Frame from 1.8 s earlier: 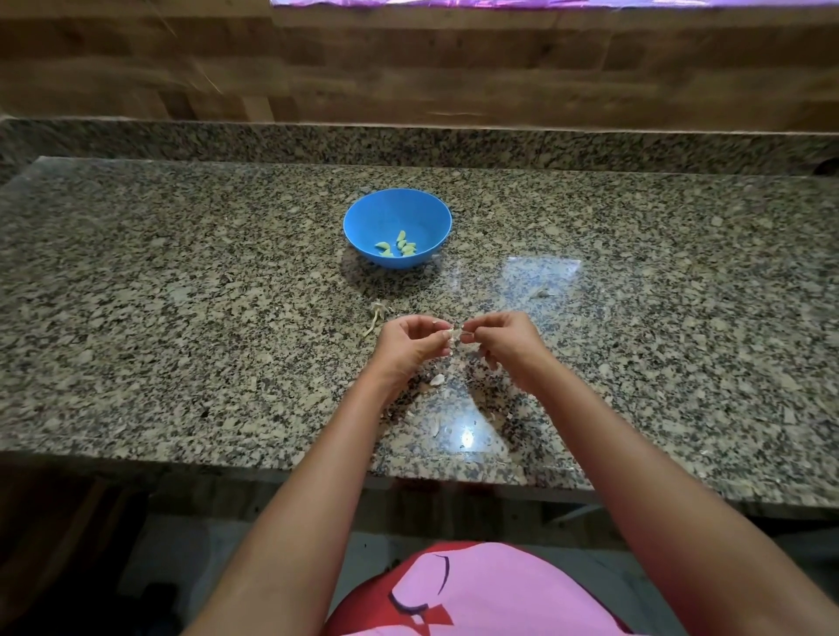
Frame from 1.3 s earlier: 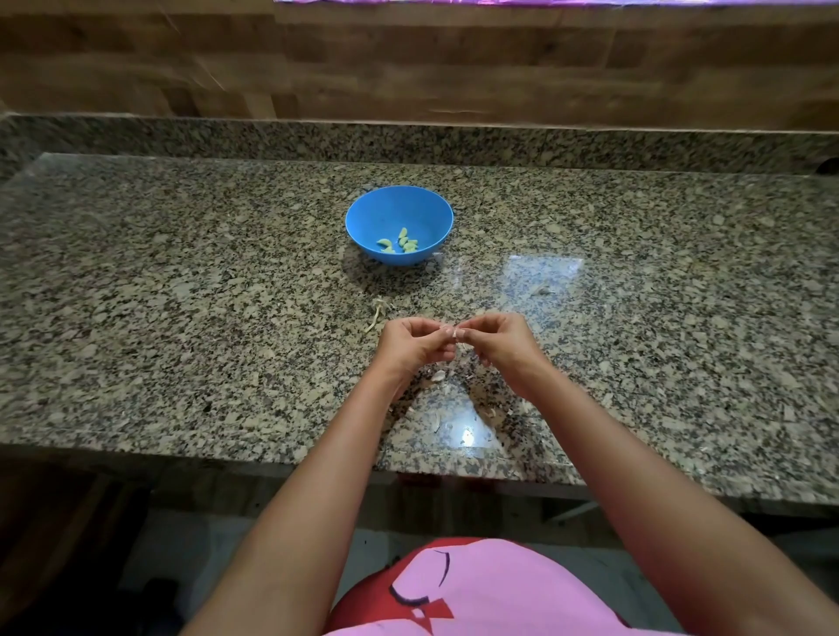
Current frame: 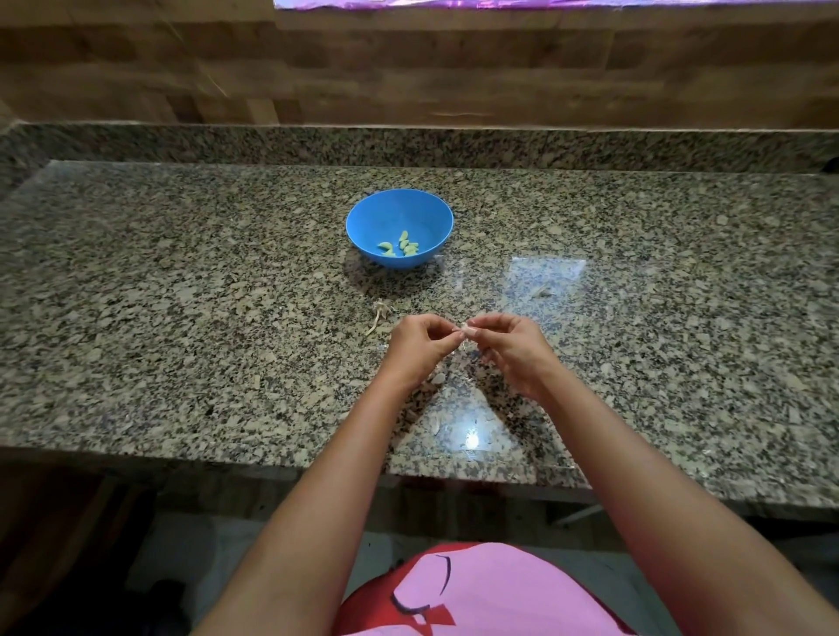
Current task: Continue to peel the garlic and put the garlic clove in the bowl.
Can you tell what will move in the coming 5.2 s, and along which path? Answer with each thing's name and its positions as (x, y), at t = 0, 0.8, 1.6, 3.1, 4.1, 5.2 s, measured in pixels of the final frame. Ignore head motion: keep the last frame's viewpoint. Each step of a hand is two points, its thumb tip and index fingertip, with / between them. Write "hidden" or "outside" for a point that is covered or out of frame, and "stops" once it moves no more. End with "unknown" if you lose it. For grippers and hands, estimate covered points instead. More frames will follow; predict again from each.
garlic clove: (465, 330) (465, 333) (471, 328) (455, 334) (411, 339) (427, 348)
left hand: (467, 333)/(461, 332) (463, 331)/(459, 332) (474, 329)/(465, 323) (451, 329)/(448, 335) (411, 335)/(411, 340) (426, 344)/(424, 351)
right hand: (466, 335)/(469, 328) (467, 334)/(467, 333) (472, 327)/(468, 329) (467, 334)/(453, 337) (468, 339)/(458, 326) (465, 348)/(466, 343)

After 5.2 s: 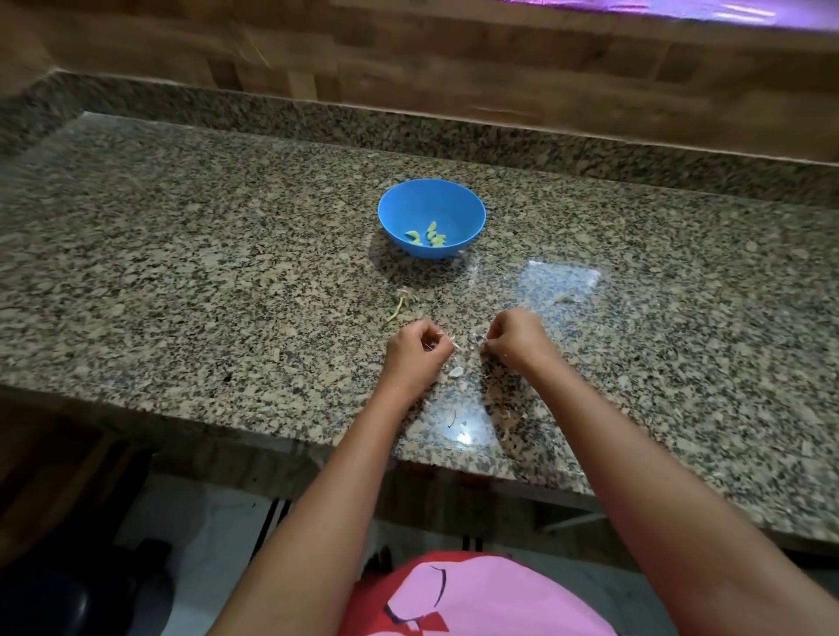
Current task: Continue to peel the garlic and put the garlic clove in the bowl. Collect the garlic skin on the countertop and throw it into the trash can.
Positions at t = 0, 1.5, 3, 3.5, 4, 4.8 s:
garlic clove: (447, 341) (350, 314) stops
left hand: (448, 336)/(445, 343) (424, 350)/(404, 350) (463, 319)/(458, 306) (498, 302)/(496, 291) (422, 311)/(425, 306) (355, 379)/(388, 366)
right hand: (484, 344)/(486, 340) (415, 312)/(436, 318) (479, 307)/(471, 290) (544, 295)/(553, 275) (450, 341)/(463, 296) (455, 408)/(437, 382)

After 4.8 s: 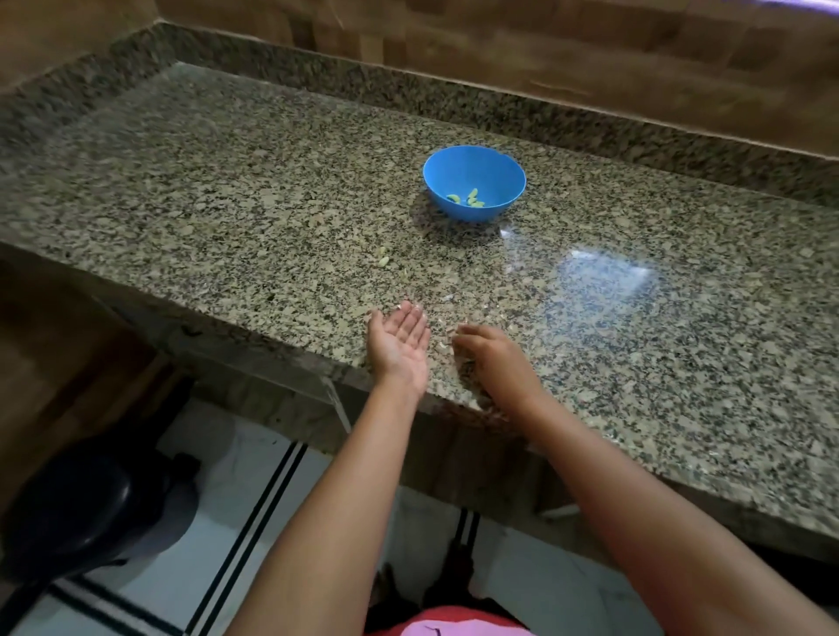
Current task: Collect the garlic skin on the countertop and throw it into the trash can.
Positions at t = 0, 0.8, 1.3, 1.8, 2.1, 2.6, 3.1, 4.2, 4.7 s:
bunch of papery garlic skins: hidden (418, 406) (422, 421) (444, 424) (455, 420) (471, 409) (437, 369) (453, 422) (464, 424)
left hand: (379, 312)/(411, 309) (391, 386)/(414, 362) (388, 415)/(397, 383) (412, 421)/(422, 386) (420, 419)/(433, 380) (433, 395)/(455, 387) (406, 362)/(422, 327) (420, 414)/(438, 376) (429, 416)/(445, 380)
right hand: (466, 354)/(453, 329) (463, 340)/(456, 317) (426, 363)/(410, 323) (483, 382)/(457, 374) (474, 365)/(457, 363) (465, 374)/(450, 376) (479, 359)/(489, 306) (497, 385)/(475, 385) (476, 380)/(470, 384)

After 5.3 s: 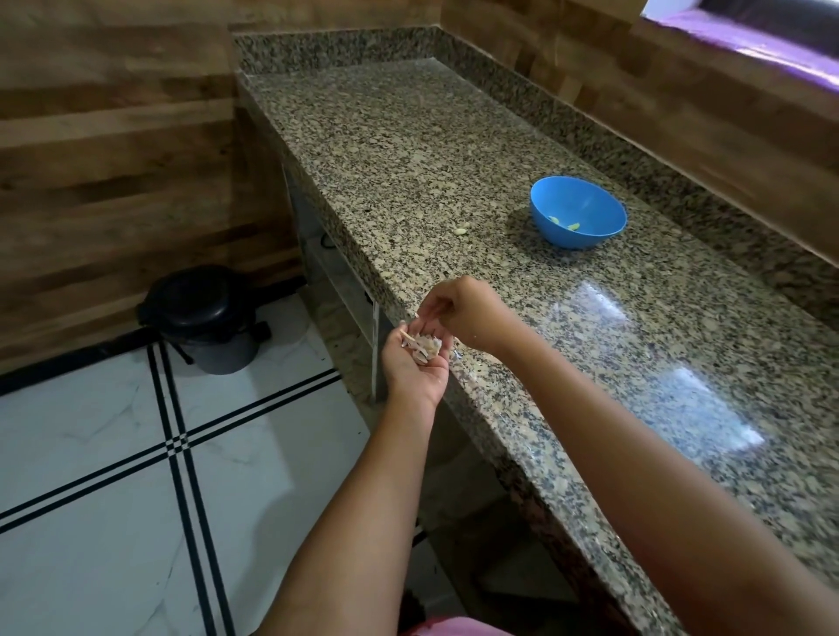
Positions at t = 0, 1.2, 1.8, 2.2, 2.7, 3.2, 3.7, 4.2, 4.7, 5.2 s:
bunch of papery garlic skins: (425, 348) (421, 378) (425, 359) (425, 366) (429, 355) (419, 333) (411, 333) (421, 352) (438, 332) (416, 330)
left hand: (409, 325)/(425, 317) (405, 352)/(434, 337) (408, 339)/(439, 322) (408, 345)/(437, 330) (409, 334)/(443, 316) (401, 313)/(430, 292) (392, 313)/(422, 293) (400, 331)/(433, 312) (422, 315)/(441, 310) (395, 311)/(428, 294)
right hand: (438, 320)/(423, 319) (493, 366)/(465, 347) (472, 362)/(462, 360) (466, 335)/(454, 334) (479, 353)/(481, 319) (451, 338)/(467, 298) (447, 334)/(431, 313) (470, 357)/(456, 345) (456, 304)/(438, 299) (477, 314)/(463, 306)

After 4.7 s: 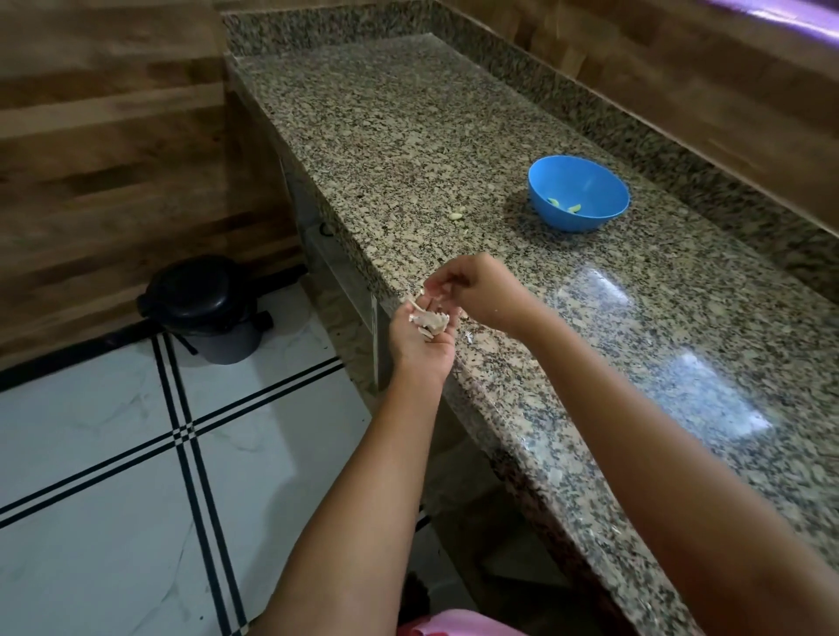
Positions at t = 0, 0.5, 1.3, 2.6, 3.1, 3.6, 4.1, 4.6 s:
bunch of papery garlic skins: (430, 321) (408, 319) (413, 331) (395, 344) (386, 343) (316, 313) (205, 246) (190, 234)
left hand: (414, 304)/(432, 298) (386, 300)/(419, 282) (396, 313)/(426, 295) (375, 323)/(403, 306) (368, 324)/(394, 305) (305, 290)/(314, 278) (200, 231)/(205, 225) (191, 228)/(194, 221)
right hand: (447, 292)/(429, 287) (471, 302)/(457, 294) (482, 328)/(463, 323) (451, 342)/(433, 324) (461, 323)/(443, 316) (325, 275)/(310, 283) (214, 212)/(209, 212) (203, 212)/(198, 211)

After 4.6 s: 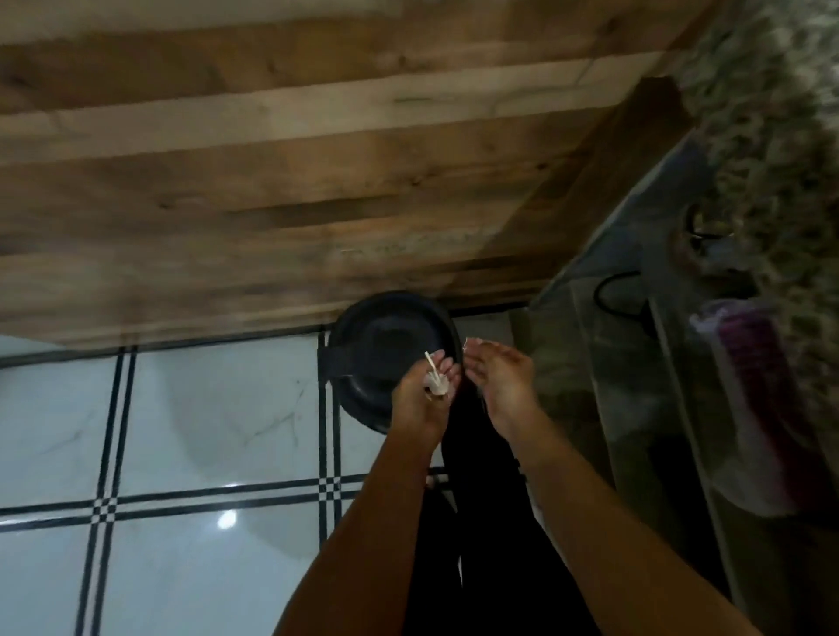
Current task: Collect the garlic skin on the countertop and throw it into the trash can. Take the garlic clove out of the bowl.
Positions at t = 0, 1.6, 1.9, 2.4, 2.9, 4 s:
left hand: (437, 361)/(448, 357) (392, 333)/(404, 333) (441, 211)/(458, 210) unknown
right hand: (470, 346)/(463, 344) (421, 317)/(406, 314) (525, 216)/(501, 208) unknown

